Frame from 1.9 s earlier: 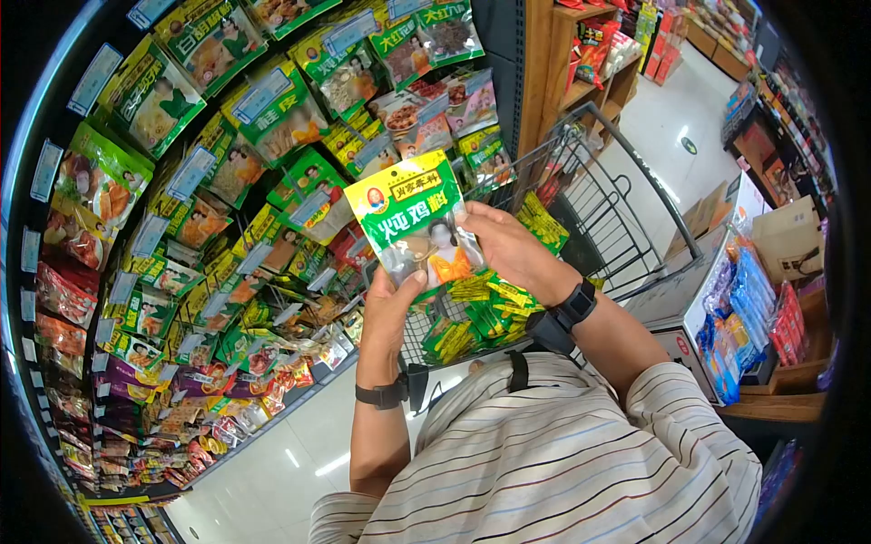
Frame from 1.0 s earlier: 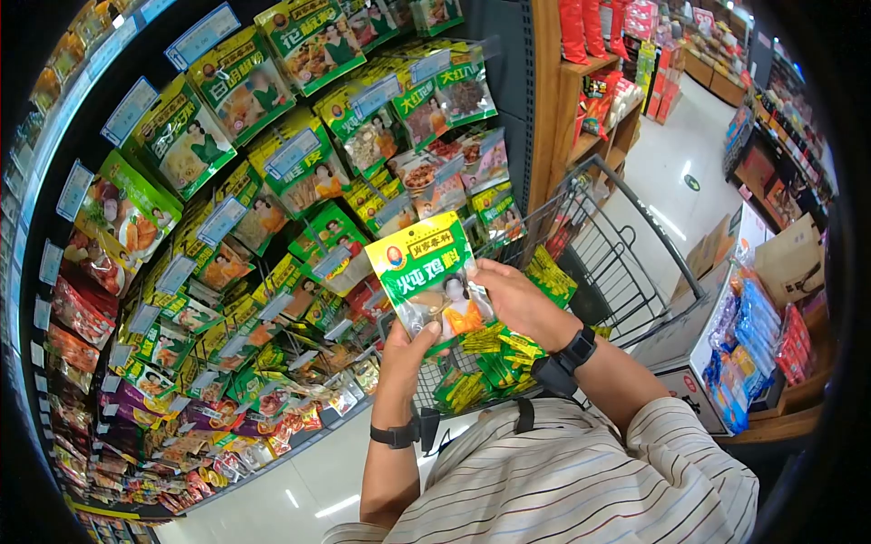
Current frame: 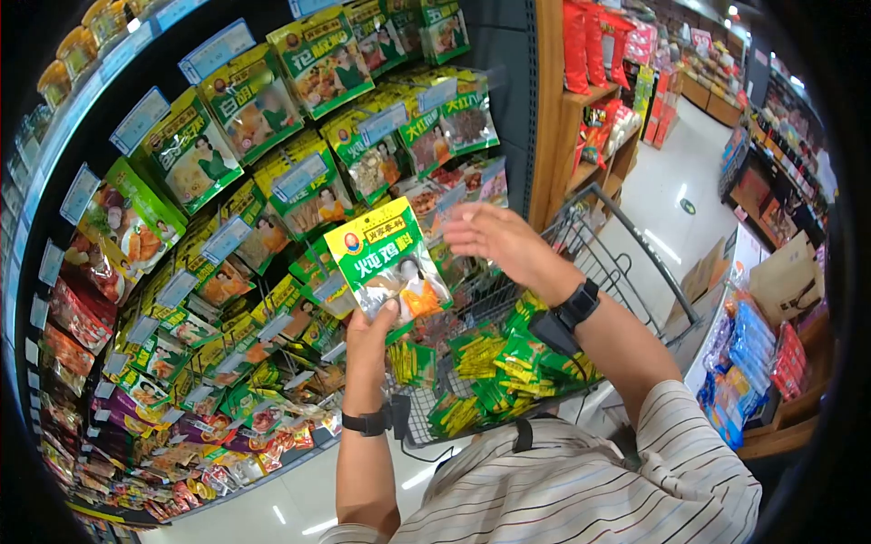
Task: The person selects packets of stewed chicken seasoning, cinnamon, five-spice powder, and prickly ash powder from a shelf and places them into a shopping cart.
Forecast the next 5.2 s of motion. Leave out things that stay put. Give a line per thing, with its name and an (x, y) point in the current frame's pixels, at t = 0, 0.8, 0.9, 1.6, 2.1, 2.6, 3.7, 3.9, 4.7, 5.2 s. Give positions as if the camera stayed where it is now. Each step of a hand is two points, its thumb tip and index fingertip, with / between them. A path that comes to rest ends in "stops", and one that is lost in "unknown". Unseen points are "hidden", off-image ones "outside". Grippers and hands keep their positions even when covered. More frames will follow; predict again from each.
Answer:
green and yellow stewed chicken seasoning packet: (389, 267) (374, 222) (376, 215) (389, 164) (377, 160) (368, 157) stops
left hand: (390, 302)/(390, 291) (375, 253)/(375, 243) (375, 246)/(373, 234) (389, 190)/(393, 186) (379, 176)/(382, 175) (366, 185)/(361, 186) (440, 360)/(441, 353) (431, 379)/(434, 369) (432, 395)/(432, 382) (453, 391)/(456, 380)
right hand: (470, 215)/(457, 215) (405, 109)/(401, 115) (406, 102)/(402, 108) (404, 93)/(404, 103) (408, 109)/(404, 116) (456, 189)/(449, 187) (533, 279)/(517, 278) (532, 288)/(515, 288) (530, 302)/(513, 304) (531, 306)/(516, 308)

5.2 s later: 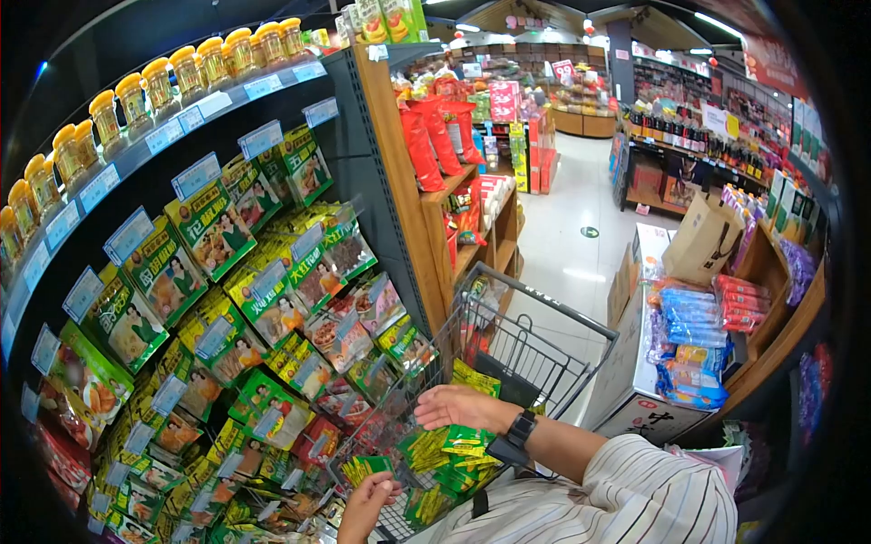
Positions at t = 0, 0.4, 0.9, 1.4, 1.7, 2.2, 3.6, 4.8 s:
green and yellow red prickly ash packet: hidden hidden hidden hidden hidden hidden (495, 430) (420, 418)
left hand: (388, 484)/(392, 475) (386, 482)/(392, 477) (382, 483)/(386, 478) (388, 479)/(395, 478) (398, 473)/(404, 474) (403, 472)/(407, 476) (408, 469)/(412, 472) (383, 425)/(377, 410)
right hand: (433, 396)/(423, 402) (432, 398)/(423, 404) (446, 397)/(442, 398) (470, 397)/(472, 402) (472, 407)/(475, 410) (462, 458)/(460, 459) (517, 433)/(515, 429) (404, 392)/(402, 395)

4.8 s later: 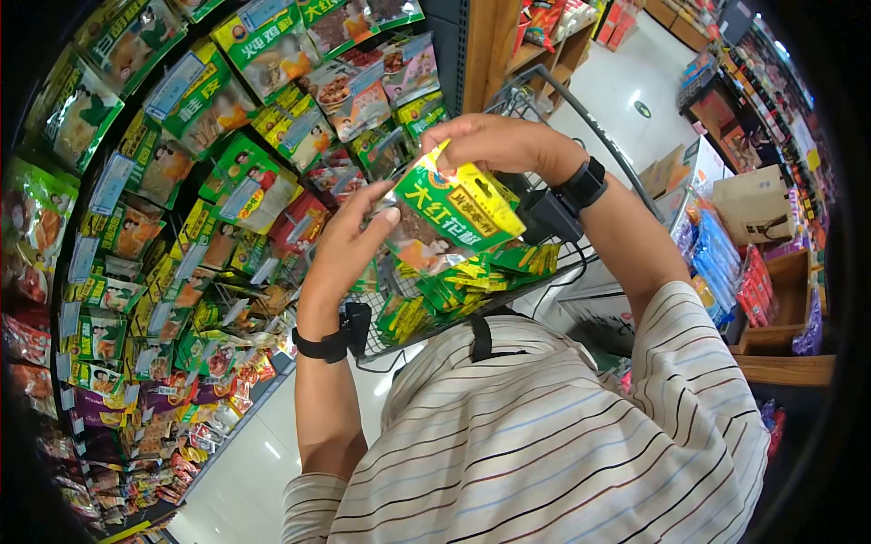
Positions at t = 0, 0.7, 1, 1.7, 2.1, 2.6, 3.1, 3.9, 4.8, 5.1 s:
green and yellow red prickly ash packet: (449, 215) (352, 190) (384, 172) (418, 109) (427, 73) (382, 43) (371, 31) (360, 26) outside (343, 8)
left hand: (394, 213)/(388, 190) (313, 220)/(327, 217) (346, 206)/(353, 196) (394, 134)/(388, 125) (406, 91)/(397, 85) (365, 53)/(357, 50) (358, 42)/(350, 39) (348, 35)/(341, 33) (343, 2)/(336, 3) (334, 11)/(316, 18)
right hand: (440, 171)/(433, 175) (419, 117)/(379, 151) (410, 142)/(394, 145) (447, 101)/(426, 104) (448, 77)/(431, 80) (451, 18)/(433, 28) outside outside outside outside

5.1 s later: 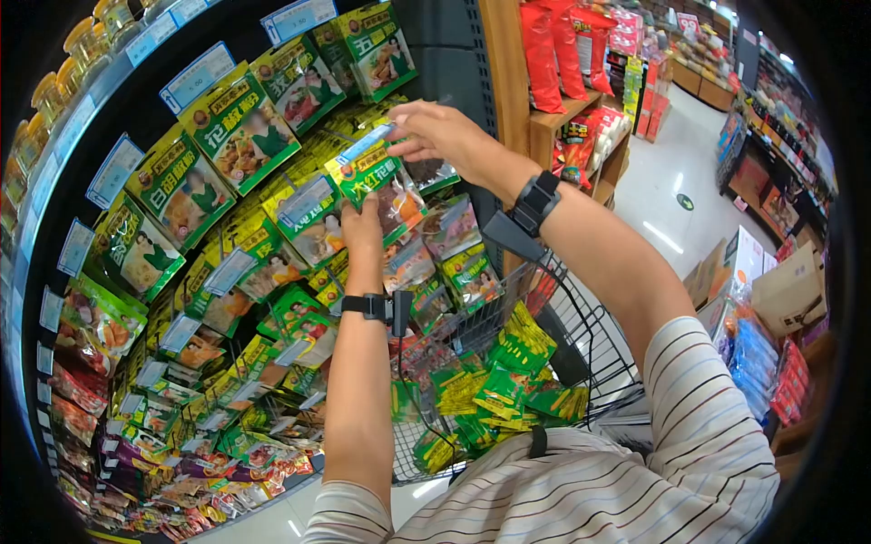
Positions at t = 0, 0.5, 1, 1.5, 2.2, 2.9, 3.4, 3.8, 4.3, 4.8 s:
green and yellow red prickly ash packet: (377, 190) (369, 186) (371, 174) (364, 169) (369, 192) stops
bunch of green and yellow cinnamon packets: hidden hidden hidden hidden hidden (494, 426) (494, 426) (494, 426) (482, 433) (477, 430)
left hand: (368, 193)/(355, 193) (370, 198)/(359, 197) (401, 205)/(392, 180) (391, 191)/(382, 171) (357, 239)/(344, 226) (418, 375)/(414, 369) (456, 408)/(454, 409) (452, 420)/(450, 421) (447, 429)/(445, 432) (443, 436)/(443, 436)
right hand: (400, 115)/(391, 118) (431, 158)/(421, 165) (474, 240)/(459, 246) (507, 246)/(493, 251) (533, 298)/(528, 303) (530, 337)/(529, 340) (511, 388)/(519, 391) (501, 422)/(507, 423) (491, 455)/(497, 448) (495, 446)/(494, 445)

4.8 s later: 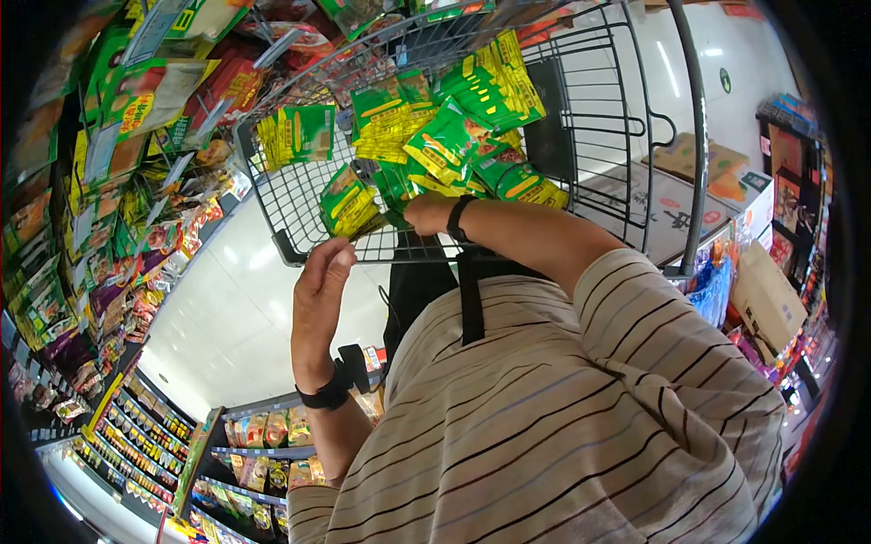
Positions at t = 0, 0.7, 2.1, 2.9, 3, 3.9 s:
bunch of green and yellow cinnamon packets: (403, 212) (414, 336) (261, 386) (231, 381) (219, 389) (25, 262)
left hand: (345, 256)/(347, 243) (360, 274)/(363, 240) (247, 318)/(250, 285) (235, 331)/(234, 291) (231, 330)/(227, 294) (17, 267)/(16, 230)
right hand: (424, 228)/(422, 222) (364, 234)/(385, 235) (306, 356)/(294, 310) (263, 321)/(255, 279) (245, 336)/(233, 287) (137, 368)/(139, 301)

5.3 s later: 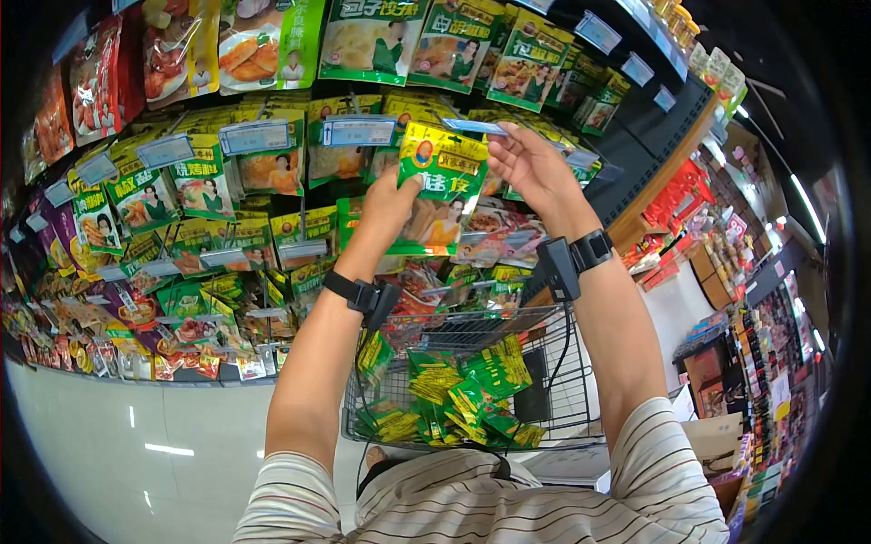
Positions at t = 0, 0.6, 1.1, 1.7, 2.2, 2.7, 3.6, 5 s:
bunch of green and yellow cinnamon packets: (435, 190) (429, 180) (415, 156) (409, 142) hidden hidden hidden hidden
left hand: (420, 178)/(420, 172) (414, 164)/(409, 163) (401, 138)/(395, 136) (395, 127)/(390, 133) (415, 180)/(402, 167) (396, 374)/(389, 374) (460, 410)/(451, 411) (502, 364)/(498, 354)
right hand: (515, 126)/(501, 128) (511, 134)/(500, 137) (508, 193)/(495, 188) (543, 260)/(526, 256) (549, 314)/(529, 309) (544, 360)/(527, 357) (560, 390)/(550, 391) (572, 392)/(564, 395)

